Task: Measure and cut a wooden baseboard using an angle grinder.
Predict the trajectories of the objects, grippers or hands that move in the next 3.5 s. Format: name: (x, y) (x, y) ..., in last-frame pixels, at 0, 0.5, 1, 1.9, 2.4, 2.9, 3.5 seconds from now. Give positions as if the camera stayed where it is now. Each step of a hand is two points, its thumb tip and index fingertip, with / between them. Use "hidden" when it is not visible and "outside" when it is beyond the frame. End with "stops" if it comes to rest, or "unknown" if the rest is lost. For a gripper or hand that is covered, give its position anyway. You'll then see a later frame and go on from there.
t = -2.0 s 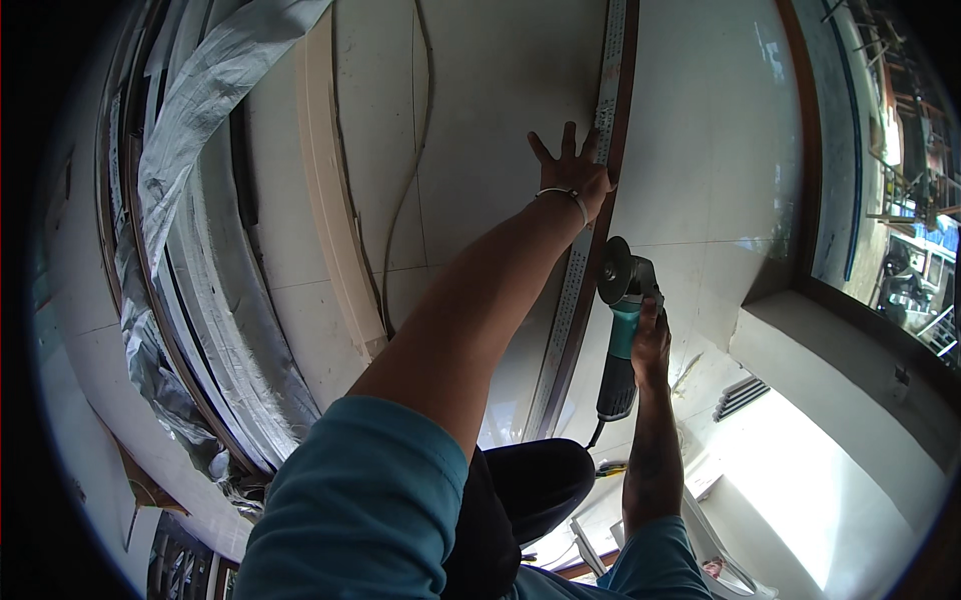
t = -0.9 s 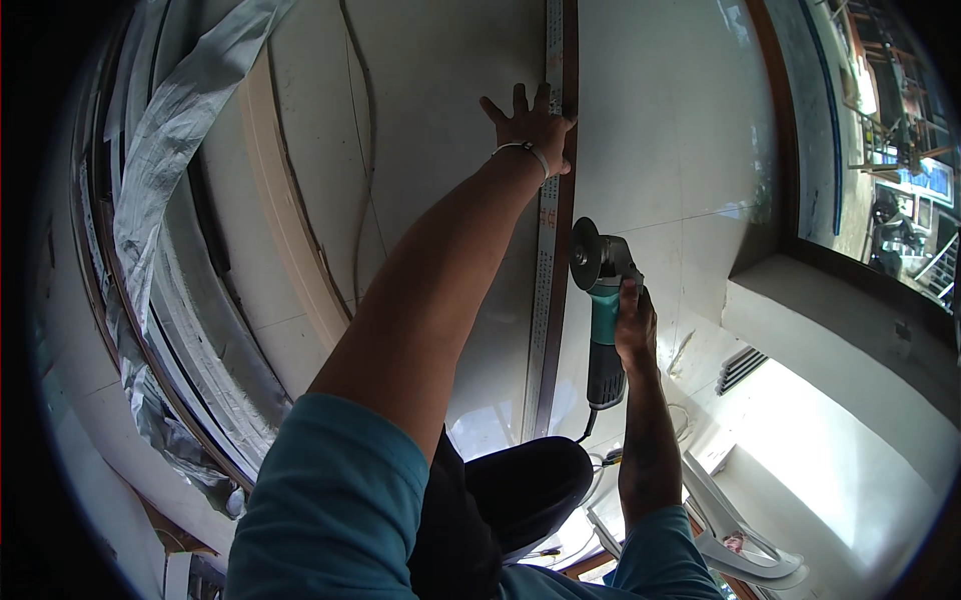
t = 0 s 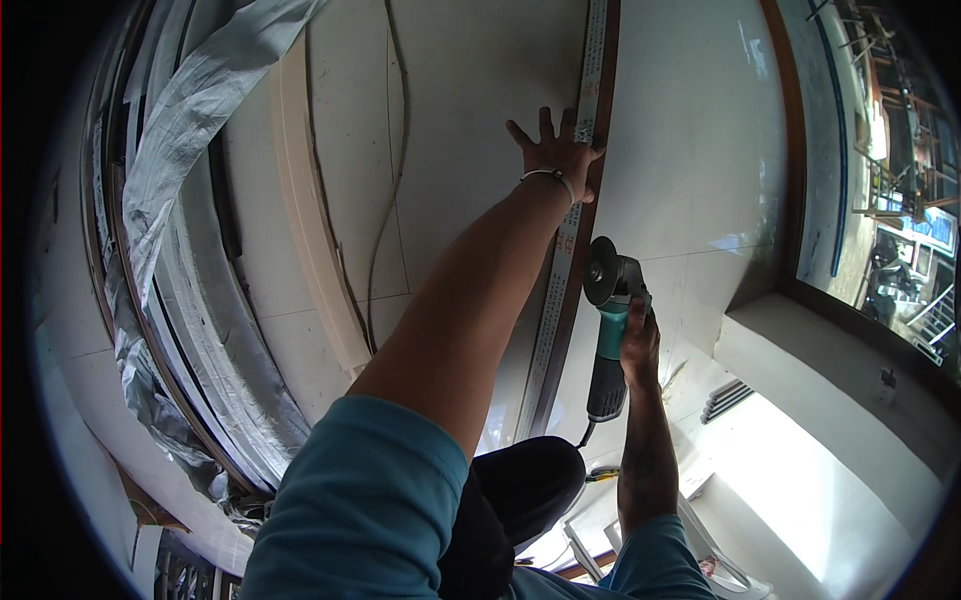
teal angle grinder: (613, 322) (616, 313) (615, 310) (622, 290) (623, 284) (627, 276) (664, 363)
long brown wooden baseboard: hidden hidden (582, 205) (581, 204) (583, 204) (583, 206) (549, 198)
right hand: (640, 300)/(629, 295) (645, 289)/(632, 288) (645, 283)/(633, 288) (652, 261)/(641, 259) (653, 252)/(641, 254) (659, 244)/(645, 246) (717, 356)/(663, 336)

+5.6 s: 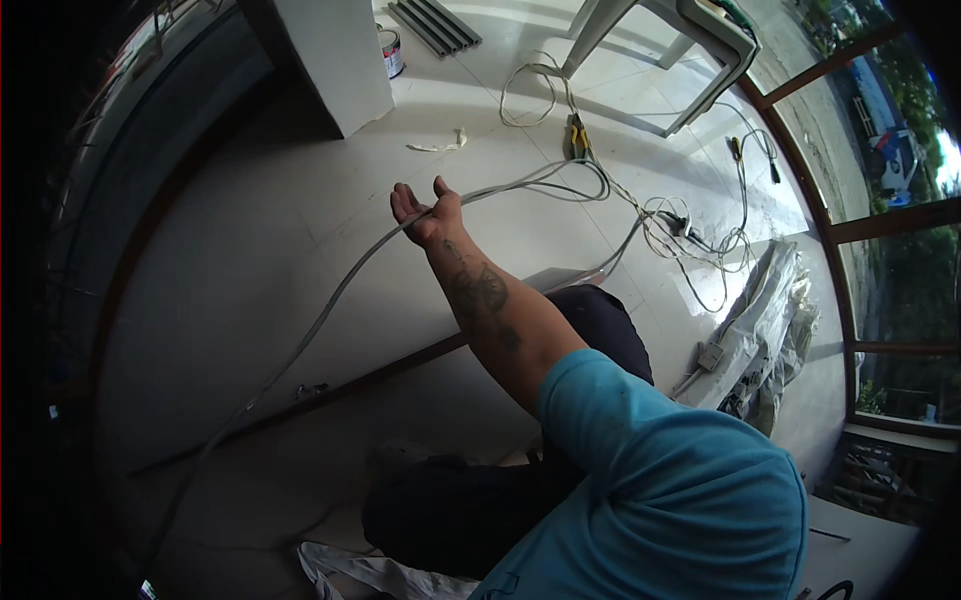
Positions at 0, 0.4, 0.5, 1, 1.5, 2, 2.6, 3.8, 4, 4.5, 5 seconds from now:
teal angle grinder: hidden (116, 476) (121, 446) (179, 328) (266, 310) (345, 279) (291, 300) (378, 276) (376, 275) (389, 157) (321, 297)
black grinder power cord: (398, 229) (631, 320) (653, 364) (616, 294) (482, 299) stops
right hand: (440, 179)/(415, 197) (839, 156)/(822, 151) (942, 187)/(923, 178) (714, 314)/(707, 317) (266, 272)/(275, 256) (357, 238)/(371, 245) (279, 277)/(282, 267) (398, 248)/(365, 259) (397, 247)/(369, 262) (371, 148)/(384, 115) (315, 293)/(309, 279)

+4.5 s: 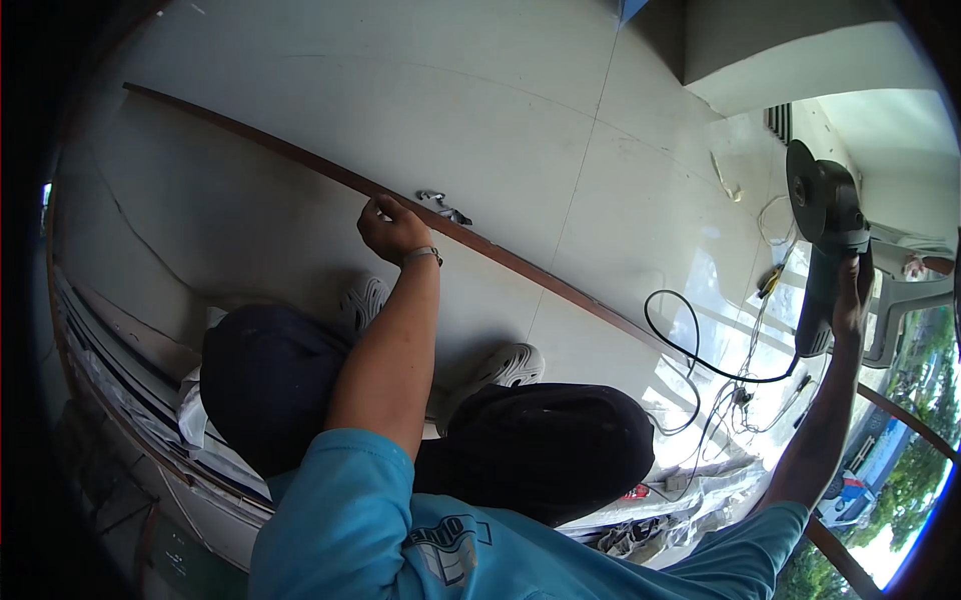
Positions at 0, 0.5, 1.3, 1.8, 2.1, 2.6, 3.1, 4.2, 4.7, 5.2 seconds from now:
teal angle grinder: (830, 247) (680, 209) (731, 257) (656, 273) (645, 279) (642, 282) (638, 284) (623, 273) (621, 268) (614, 265)
long brown wooden baseboard: (451, 229) (451, 229) (451, 229) (451, 229) (467, 215) (469, 215) (470, 213) (475, 211) stops
left hand: (378, 196)/(375, 200) (642, 299)/(632, 252) (650, 338)/(635, 310) (429, 221)/(413, 228) (434, 188)/(379, 184) (437, 199)/(378, 187) (440, 200)/(383, 187) (444, 200)/(391, 186) stops
right hand: (854, 253)/(845, 222) (726, 226)/(697, 191) (767, 250)/(742, 231) (653, 252)/(647, 230) (636, 258)/(634, 243) (627, 261)/(633, 245) (620, 262)/(630, 243) (602, 249)/(618, 234) (600, 243)/(618, 230) (593, 239)/(609, 227)

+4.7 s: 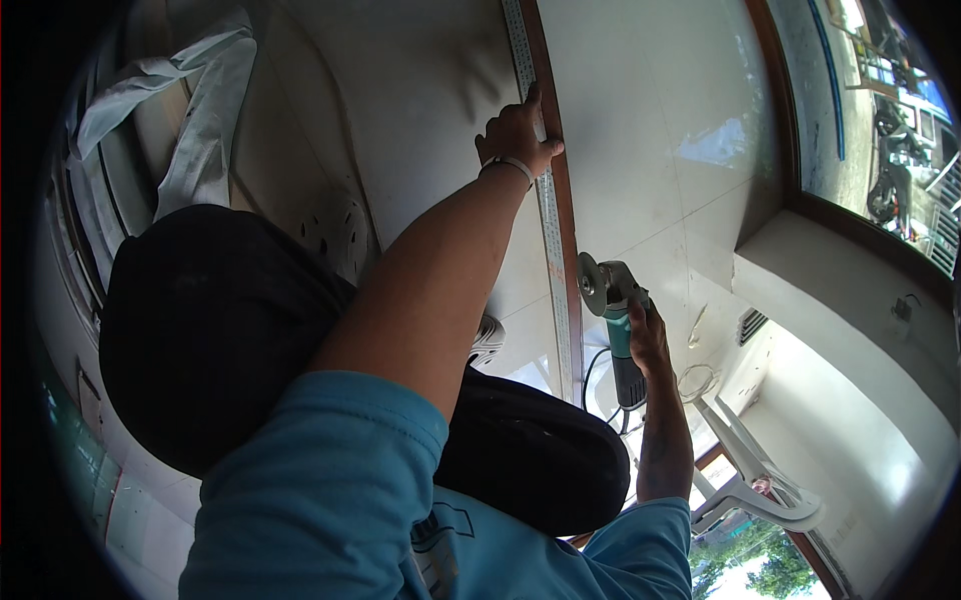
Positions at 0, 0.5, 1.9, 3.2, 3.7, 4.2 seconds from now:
teal angle grinder: (619, 325) (619, 320) (620, 301) (617, 292) (619, 284) (621, 280)
right hand: (633, 300)/(631, 296) (635, 294)/(630, 289) (635, 272)/(632, 269) (635, 261)/(627, 261) (635, 251)/(630, 255) (635, 245)/(629, 246)

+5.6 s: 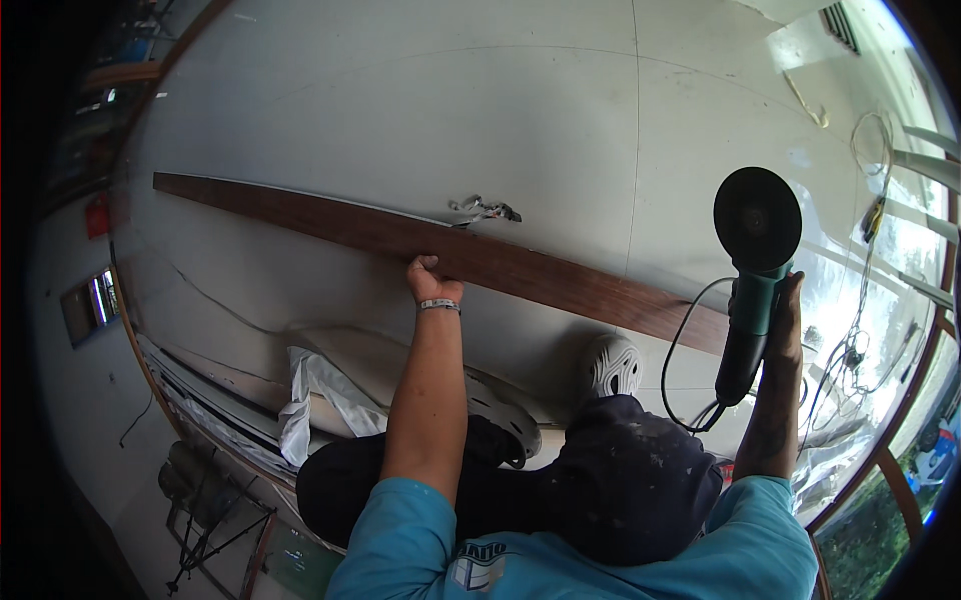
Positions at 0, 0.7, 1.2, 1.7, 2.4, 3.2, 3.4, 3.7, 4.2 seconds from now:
teal angle grinder: (752, 292) (763, 312) (736, 292) (750, 288) (698, 364) (616, 350) (615, 346) stops
long brown wooden baseboard: (473, 258) (499, 256) (524, 242) (488, 230) (501, 231) (520, 246) stops
left hand: (431, 256)/(434, 241) (460, 251)/(458, 232) (517, 261)/(504, 273) (681, 374)/(690, 325) (563, 284)/(550, 259) (501, 262)/(507, 225) stops
right hand: (802, 271)/(747, 266) (816, 306)/(758, 293) (783, 290)/(740, 271) (797, 310)/(765, 262) (715, 349)/(740, 340) (645, 346)/(635, 344) (643, 337)/(630, 343) stops

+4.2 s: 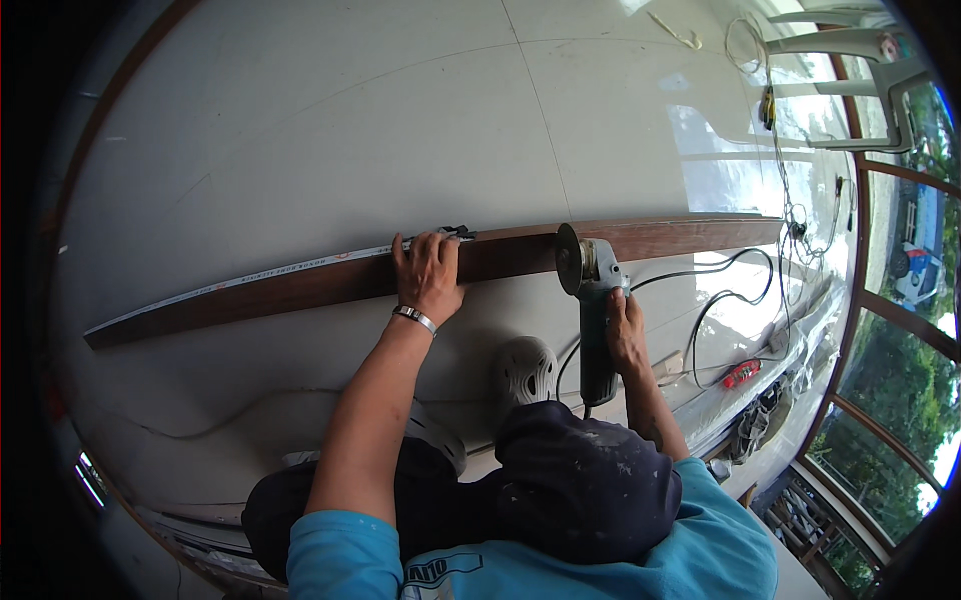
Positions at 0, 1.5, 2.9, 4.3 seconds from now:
teal angle grinder: (595, 307) (596, 311) (599, 280) (600, 300)
right hand: (618, 286)/(607, 299) (615, 290)/(610, 312) (622, 246)/(613, 273) (626, 276)/(614, 301)

